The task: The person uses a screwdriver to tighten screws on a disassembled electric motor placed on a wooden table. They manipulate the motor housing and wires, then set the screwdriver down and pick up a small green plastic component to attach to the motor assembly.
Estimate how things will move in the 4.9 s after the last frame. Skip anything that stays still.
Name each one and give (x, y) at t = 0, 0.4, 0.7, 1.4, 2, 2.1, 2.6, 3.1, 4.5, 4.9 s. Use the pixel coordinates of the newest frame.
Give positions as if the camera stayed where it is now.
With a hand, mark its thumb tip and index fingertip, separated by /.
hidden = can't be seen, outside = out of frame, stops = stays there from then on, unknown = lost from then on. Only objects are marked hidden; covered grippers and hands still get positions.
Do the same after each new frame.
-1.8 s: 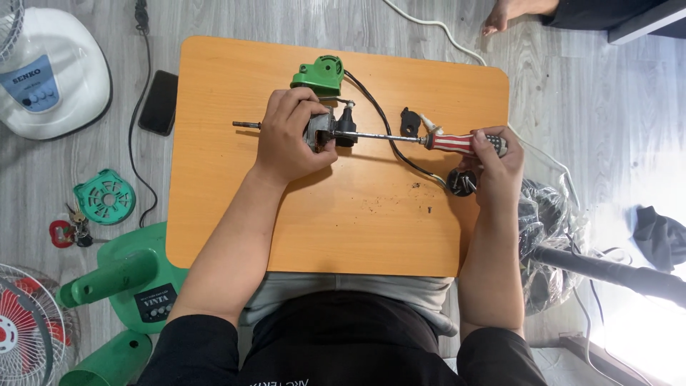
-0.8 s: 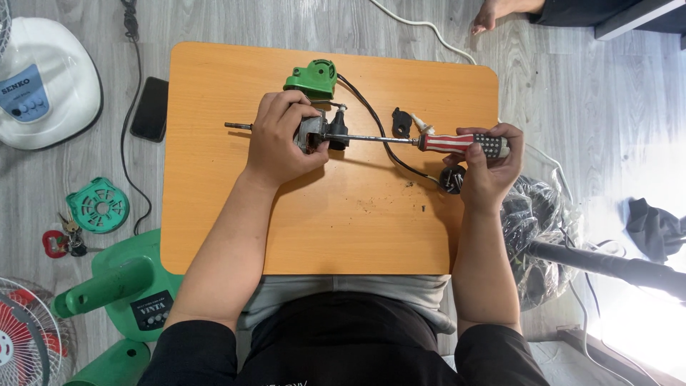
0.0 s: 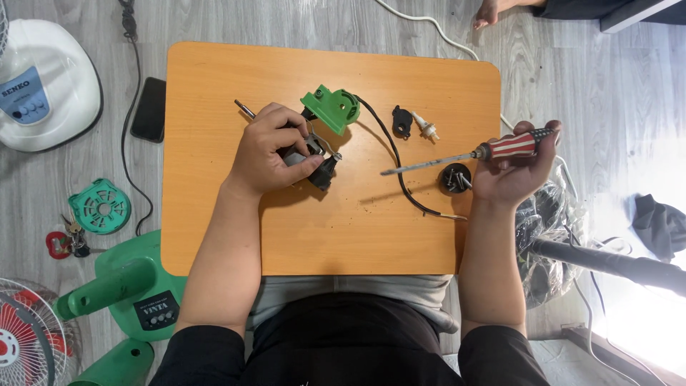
electric fan motor: (295, 153) (289, 157) (272, 174) (275, 176) (287, 155) (286, 155) (261, 159) (254, 157) (263, 134) (249, 129)
green plastic motor bracket with cable: (332, 108) (326, 115) (315, 145) (325, 149) (260, 137) (257, 140) (221, 174) (216, 198) (276, 188) (265, 186)
flag-patterned screwdriver: (488, 152) (486, 160) (483, 162) (468, 164) (500, 175) (499, 175) (490, 159) (501, 157) (417, 175) (391, 169)
left hand: (321, 161)/(307, 158) (316, 154)/(292, 161) (310, 166)/(274, 164) (321, 172)/(313, 139) (268, 171)/(266, 125) (265, 174)/(261, 130) (255, 200)/(224, 173) (253, 208)/(210, 200) (292, 198)/(271, 185) (281, 199)/(262, 182)
right hand: (552, 138)/(557, 125) (552, 133)/(543, 116) (545, 130)/(534, 114) (535, 129)/(527, 114) (561, 135)/(549, 117) (561, 135)/(549, 117) (544, 120)/(532, 104) (570, 133)/(562, 114) (428, 214)/(445, 221) (399, 205)/(412, 215)

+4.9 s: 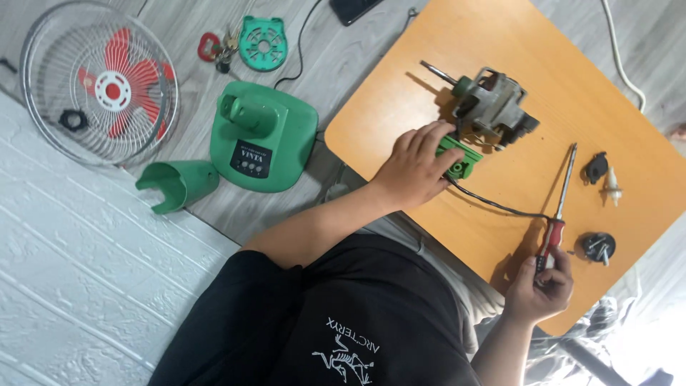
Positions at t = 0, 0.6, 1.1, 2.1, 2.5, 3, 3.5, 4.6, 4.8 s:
electric fan motor: (493, 104) (489, 118) stops
flag-patterned screwdriver: (555, 227) (541, 240) (528, 234) (524, 233) (515, 233) (472, 239) (478, 240) (468, 233) (468, 233)
left hand: (446, 176)/(454, 152) (426, 200)/(439, 185) (308, 177)/(303, 144) (292, 169)/(291, 136) (296, 143)/(284, 113) (406, 160)/(406, 150) (440, 201)/(449, 189) (397, 136)/(395, 97) (395, 137)/(393, 99)
right hand: (530, 260)/(541, 279) (512, 268)/(528, 279) (514, 267)/(534, 270) (514, 263)/(555, 266) (517, 270)/(544, 272) (493, 287)/(508, 293) (512, 291)/(524, 297) (582, 312)/(620, 321) (582, 316)/(611, 318)

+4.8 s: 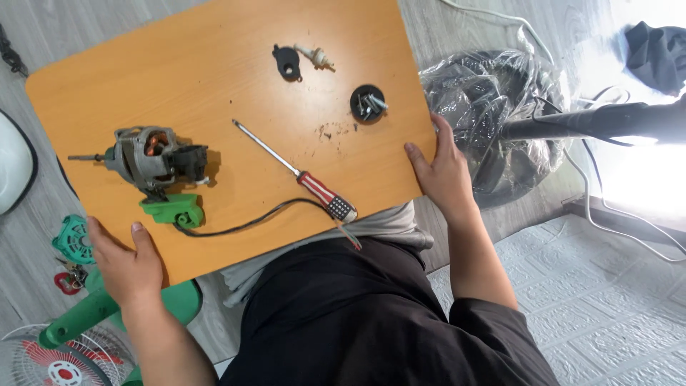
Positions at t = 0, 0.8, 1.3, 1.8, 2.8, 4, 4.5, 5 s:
small metal torsion spring: hidden hidden hidden outside hidden hidden (394, 38) (408, 86)
left hand: (137, 229)/(90, 221) (119, 232)/(70, 222) (117, 223)/(66, 218) (127, 212)/(74, 200) (122, 209)/(80, 196) (119, 215)/(71, 206) unknown
right hand: (411, 147)/(435, 116) (404, 154)/(428, 123) (405, 136)/(421, 91) outside outside (404, 50)/(405, 40) (401, 48)/(402, 37) (422, 76)/(425, 66)

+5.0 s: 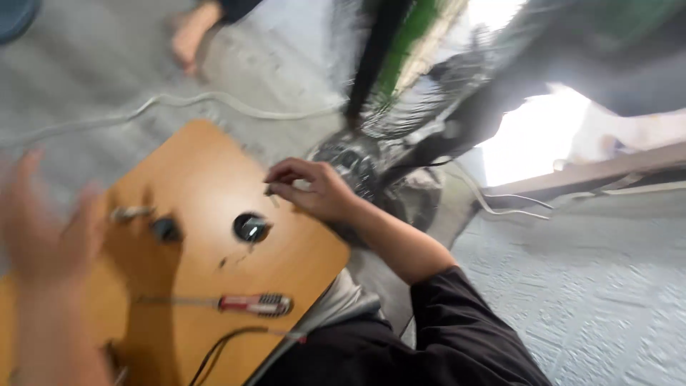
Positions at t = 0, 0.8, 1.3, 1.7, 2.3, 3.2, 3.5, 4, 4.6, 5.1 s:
green plastic motor bracket with cable: outside outside outside outside (115, 379) outside stops
flag-patterned screwdriver: (227, 303) (227, 303) (227, 303) (235, 287) (207, 282) (144, 231) (71, 197) (79, 288) (102, 277) (103, 305)
small metal torsion spring: (270, 194) (242, 249) (187, 265) (187, 265) (187, 265) (187, 265) (186, 274) (180, 304) (110, 324) (108, 333)
white plastic gear shaft: (129, 213) (151, 209) (140, 220) stops
left hand: (121, 167)/(64, 137) (160, 224)/(147, 201) (137, 384)/(135, 375) (158, 370)/(86, 383) (160, 352)/(83, 370) (172, 319)/(150, 314) (185, 276)/(173, 281) (169, 316)/(165, 300) (105, 325)/(90, 333) (104, 338)/(90, 336)
right hand: (269, 188)/(267, 179) (239, 252)/(231, 248) (201, 262)/(189, 254) (266, 314)/(246, 276) (247, 256)/(246, 215) (121, 165)/(89, 137) (46, 222)/(50, 200) (87, 296)/(58, 264) (120, 278)/(112, 256) (123, 324)/(119, 325)

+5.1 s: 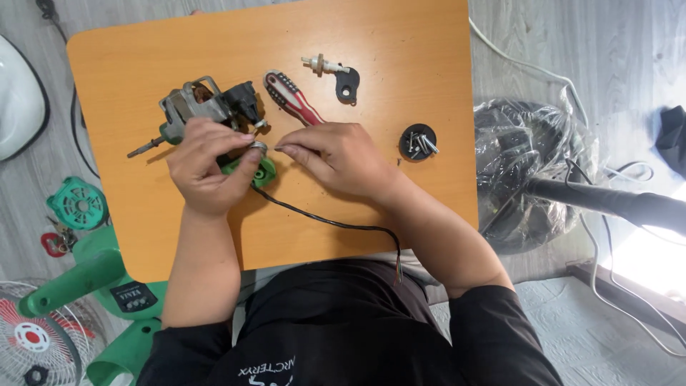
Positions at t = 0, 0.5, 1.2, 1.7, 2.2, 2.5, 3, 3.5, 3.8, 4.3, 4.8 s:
green plastic motor bracket with cable: (257, 170) (257, 170) (240, 164) (241, 161) (240, 161) (243, 162) (241, 160) (241, 160) (240, 161) stops
small metal torsion spring: (260, 148) (277, 194) (259, 178) (261, 174) stops
left hand: (264, 150)/(252, 139) (269, 193)/(266, 171) (263, 182)/(251, 177) (262, 174)/(258, 170) (260, 174)/(258, 165) (259, 175)/(255, 161) (256, 171)/(255, 166) (259, 168)/(258, 176) (257, 167)/(256, 177) (258, 167)/(258, 177) (258, 175)/(254, 165)
right hand: (291, 152)/(281, 149) (286, 163)/(297, 189) (274, 171)/(272, 181) (283, 169)/(287, 194) (281, 175)/(295, 191) (281, 174)/(293, 182) (275, 172)/(287, 174) (290, 178)/(292, 180) (294, 186)/(295, 184) (291, 182)/(296, 181) (281, 176)/(291, 168)

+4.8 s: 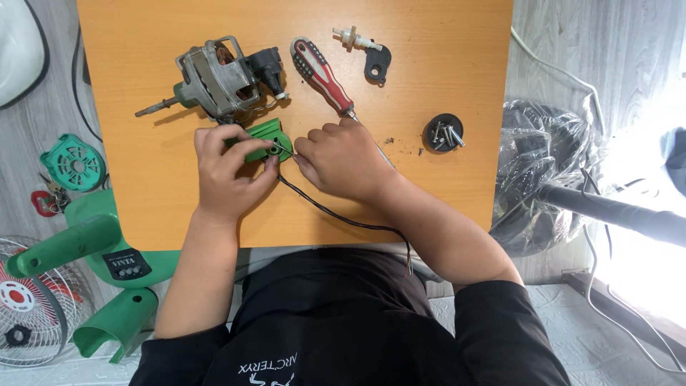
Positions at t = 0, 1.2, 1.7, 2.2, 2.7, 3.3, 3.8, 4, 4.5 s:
electric fan motor: (220, 80) (212, 75) (200, 72) (207, 77) (220, 103) stops
green plastic motor bracket with cable: (268, 140) (266, 136) (261, 129) (275, 125) (290, 142) stops
small metal torsion spring: (277, 149) (274, 143) (280, 130) (280, 130) (300, 142) (295, 140) (405, 66) (418, 86) hidden
left hand: (274, 152)/(272, 141) (277, 147)/(267, 121) (257, 143)/(246, 127) (257, 148)/(245, 134) (292, 158)/(277, 140) (285, 156)/(286, 147) (288, 156)/(283, 149) (288, 157)/(283, 151) (266, 154)/(261, 155)
right hand: (298, 156)/(308, 148) (296, 157)/(296, 143) (362, 80)/(359, 58) (382, 64)/(386, 47) (321, 145)/(331, 136) (315, 135)/(324, 127) (433, 37)/(426, 50) (441, 54)/(439, 70) (368, 69)/(395, 35)

